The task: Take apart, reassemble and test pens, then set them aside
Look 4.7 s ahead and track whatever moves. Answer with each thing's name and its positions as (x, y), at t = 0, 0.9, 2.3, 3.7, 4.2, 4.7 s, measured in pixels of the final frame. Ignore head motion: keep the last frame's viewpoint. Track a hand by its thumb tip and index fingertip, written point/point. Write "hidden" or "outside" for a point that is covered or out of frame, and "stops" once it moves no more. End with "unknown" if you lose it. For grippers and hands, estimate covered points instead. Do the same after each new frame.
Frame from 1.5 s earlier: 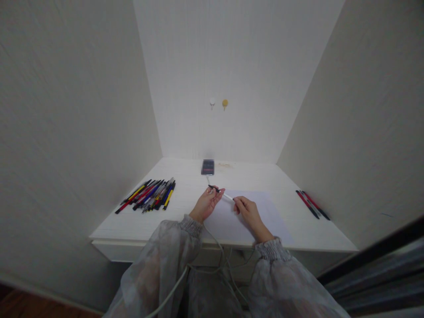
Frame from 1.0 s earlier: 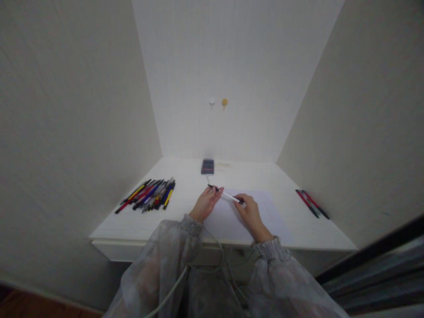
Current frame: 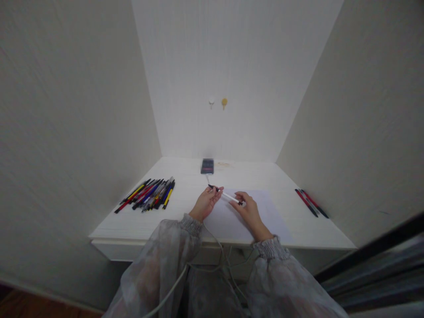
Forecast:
white pen with black grip: (226, 195) (226, 194) (256, 184) (250, 191) stops
left hand: (217, 189)/(216, 188) (215, 187)/(217, 187) (218, 190)/(218, 190) (218, 189)/(217, 191) (220, 202)/(216, 191) (221, 203)/(217, 194)
right hand: (232, 201)/(233, 198) (235, 199)/(234, 203) (274, 174)/(265, 177) (264, 181)/(259, 183) (266, 178)/(259, 183) (264, 177)/(258, 184)

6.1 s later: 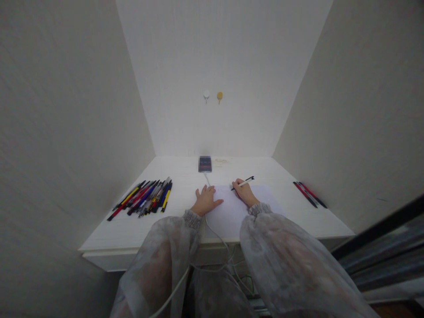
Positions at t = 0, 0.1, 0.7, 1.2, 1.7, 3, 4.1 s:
white pen with black grip: (242, 184) (243, 184) (242, 184) (251, 179) (256, 181) (258, 181) (297, 194)
right hand: (233, 184)/(237, 189) (233, 184)/(237, 189) (234, 184)/(237, 188) (240, 177)/(242, 184) (254, 170)/(250, 173) (273, 171)/(259, 178) (297, 194)/(294, 196)

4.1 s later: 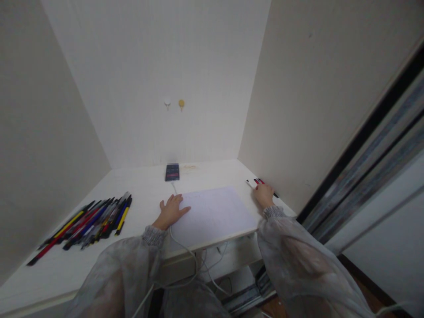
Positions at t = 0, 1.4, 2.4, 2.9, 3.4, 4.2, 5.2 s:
yellow pen barrel: (123, 220) (123, 220) (131, 216) (135, 215) (152, 206) (197, 197) (199, 185)
black pen grip section: hidden hidden hidden (139, 204) (152, 187) (186, 181) (189, 195)
left hand: (188, 207)/(184, 200) (187, 207)/(183, 198) (131, 217)/(125, 215) (133, 215)/(129, 218) (153, 200)/(152, 210) (194, 193)/(195, 197) (189, 198)/(189, 197)
right hand: (256, 190)/(254, 192) (242, 172)/(243, 174) (204, 191)/(203, 195) (203, 191)/(203, 196) (203, 191)/(203, 196) (191, 189)/(188, 191) (205, 179)/(205, 179)

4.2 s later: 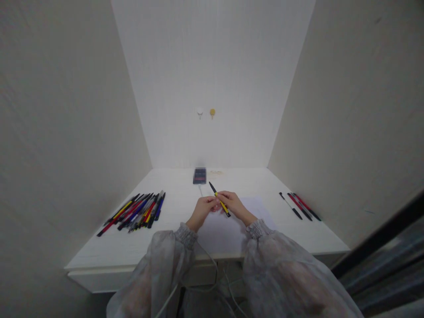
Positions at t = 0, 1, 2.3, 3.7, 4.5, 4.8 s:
yellow pen barrel: (223, 205) (225, 193) (226, 195) (221, 197) stops
black pen grip section: (213, 187) (215, 202) (216, 206) (209, 196) stops
left hand: (220, 200)/(220, 204) (214, 204)/(214, 203) (216, 205)/(219, 208) (206, 195)/(205, 195) (203, 193)/(204, 201) (203, 193)/(203, 202)
right hand: (218, 195)/(214, 198) (231, 187)/(231, 187) (232, 188)/(232, 184) (227, 190)/(227, 196) (225, 192)/(225, 197) (225, 197)/(226, 195)

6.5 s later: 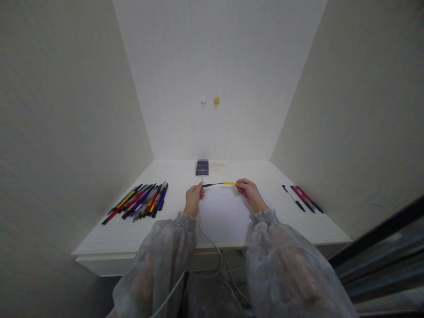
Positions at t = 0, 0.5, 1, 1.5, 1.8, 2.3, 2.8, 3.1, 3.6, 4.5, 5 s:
yellow pen barrel: (231, 183) (241, 182) (260, 199) (259, 202) (262, 206) stops
black pen grip section: (207, 185) (205, 185) (209, 186) (212, 188) (213, 189) (217, 195) (213, 191) (218, 208) (213, 209) stops
thin pen ink refill: (217, 184) (219, 183) (222, 186) (226, 190) (228, 191) (230, 203) (233, 208) (241, 205) (239, 207) (248, 210) (242, 204)
left hand: (203, 183)/(203, 190) (200, 183)/(202, 189) (205, 184)/(205, 190) (208, 185)/(208, 191) (209, 186)/(209, 192) (214, 189)/(213, 197) (210, 185)/(210, 192) (220, 198)/(214, 203) (223, 201)/(217, 199) (231, 198)/(226, 205) (233, 210)/(227, 211)
right hand: (236, 185)/(238, 183) (248, 181)/(249, 182) (265, 202)/(266, 203) (263, 205)/(265, 206) (255, 186)/(252, 192) (222, 196)/(224, 203) (226, 203)/(226, 206) (235, 199)/(235, 202) (234, 199)/(235, 205) (241, 203)/(240, 202) (240, 203)/(240, 201)

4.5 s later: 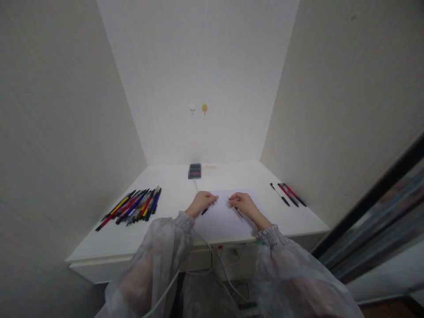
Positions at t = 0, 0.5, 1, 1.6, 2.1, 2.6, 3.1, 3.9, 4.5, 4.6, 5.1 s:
thin pen ink refill: (236, 208) (231, 202) (221, 206) (232, 207) (230, 205) (229, 202) (215, 200) (210, 202) stops
small metal pen spring: hidden (220, 210) (220, 210) (220, 210) (214, 203) (208, 195) (203, 188) (202, 188) (204, 190) (205, 191) (206, 193)
left hand: (219, 197)/(215, 204) (223, 208)/(217, 210) (207, 208)/(204, 208) (218, 206)/(211, 208) (223, 209)/(218, 207) (222, 212)/(221, 206) (202, 188)/(203, 186) (201, 187)/(203, 189) (204, 189)/(206, 191) (205, 190)/(206, 192) (208, 193)/(209, 195)
right hand: (229, 201)/(229, 201) (230, 202)/(230, 200) (220, 205)/(223, 208) (229, 199)/(232, 202) (235, 207)/(235, 206) (233, 206)/(232, 204) (216, 202)/(215, 199) (211, 204)/(211, 201) stops

